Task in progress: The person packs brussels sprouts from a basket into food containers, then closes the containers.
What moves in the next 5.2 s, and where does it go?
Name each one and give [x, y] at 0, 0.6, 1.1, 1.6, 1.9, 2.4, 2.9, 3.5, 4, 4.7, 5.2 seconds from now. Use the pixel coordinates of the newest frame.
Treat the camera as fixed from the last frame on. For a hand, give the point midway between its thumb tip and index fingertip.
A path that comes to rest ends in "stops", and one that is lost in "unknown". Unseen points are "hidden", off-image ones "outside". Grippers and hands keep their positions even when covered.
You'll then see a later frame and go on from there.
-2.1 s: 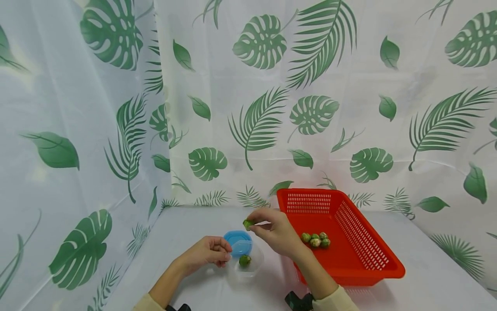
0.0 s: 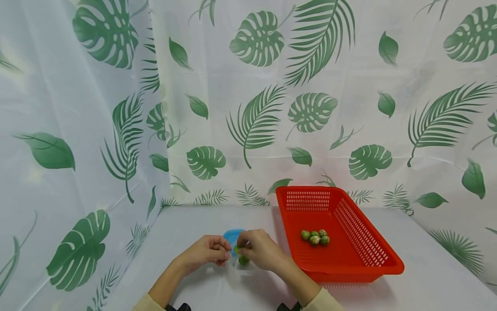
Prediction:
small green brussels sprout: [239, 251] [238, 254] [237, 257] [236, 260] [237, 267] stops
right hand: [246, 250] [246, 252] [245, 254] [245, 256] [246, 256] [246, 256] [245, 250] [245, 247] [248, 239] [258, 228] [267, 218]

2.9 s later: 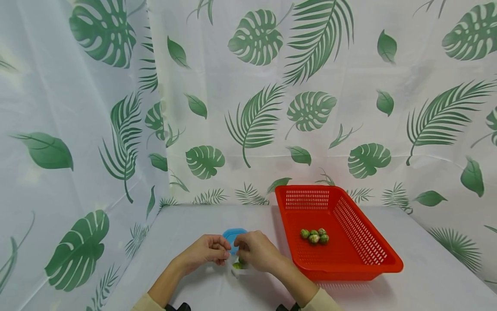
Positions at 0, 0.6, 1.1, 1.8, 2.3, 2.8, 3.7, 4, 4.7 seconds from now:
right hand: [244, 249] [244, 246] [247, 239] [258, 227] [266, 217] [273, 207] [291, 196] [295, 195] [299, 197]

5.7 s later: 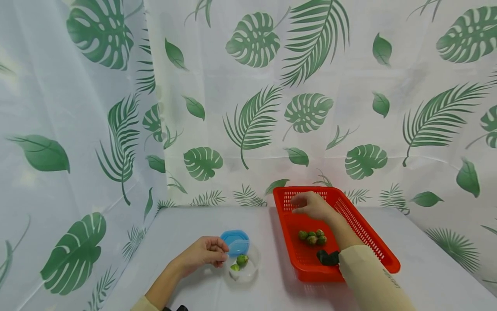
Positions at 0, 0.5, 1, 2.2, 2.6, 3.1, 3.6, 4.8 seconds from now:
right hand: [299, 207] [300, 212] [301, 220] [306, 231] [308, 233] [309, 234] [308, 234] [304, 229]

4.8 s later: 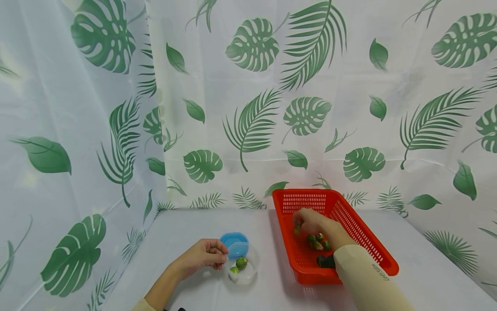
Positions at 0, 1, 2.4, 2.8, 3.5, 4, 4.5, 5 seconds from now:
green brussels sprout: [297, 230] [295, 216] [288, 200] [277, 194] [266, 196] [258, 199] [253, 204] [250, 210]
right hand: [303, 231] [299, 219] [293, 202] [282, 197] [270, 197] [265, 201] [261, 206] [258, 212]

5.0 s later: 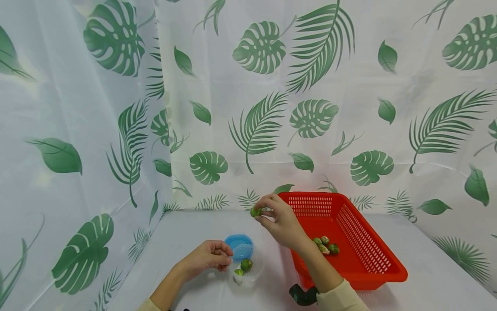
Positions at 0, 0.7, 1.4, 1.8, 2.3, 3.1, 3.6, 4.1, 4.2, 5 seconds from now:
green brussels sprout: [256, 213] [252, 221] [251, 232] [249, 240] [247, 247] [246, 257] [245, 263] [245, 270] [245, 270] [249, 274]
right hand: [263, 215] [260, 222] [258, 233] [256, 242] [255, 247] [252, 257] [252, 262] [253, 269] stops

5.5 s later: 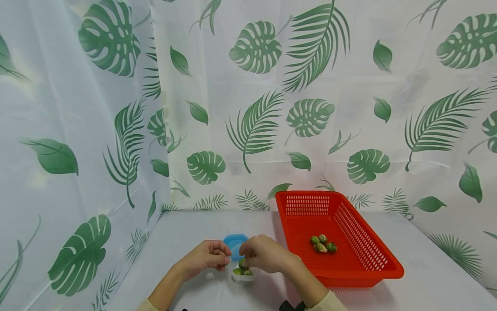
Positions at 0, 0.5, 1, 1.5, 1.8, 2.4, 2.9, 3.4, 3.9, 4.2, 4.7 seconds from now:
right hand: [250, 261] [254, 249] [269, 227] [282, 214] [284, 210] [281, 203] [285, 199] [292, 195] [297, 196] [301, 197] [305, 199]

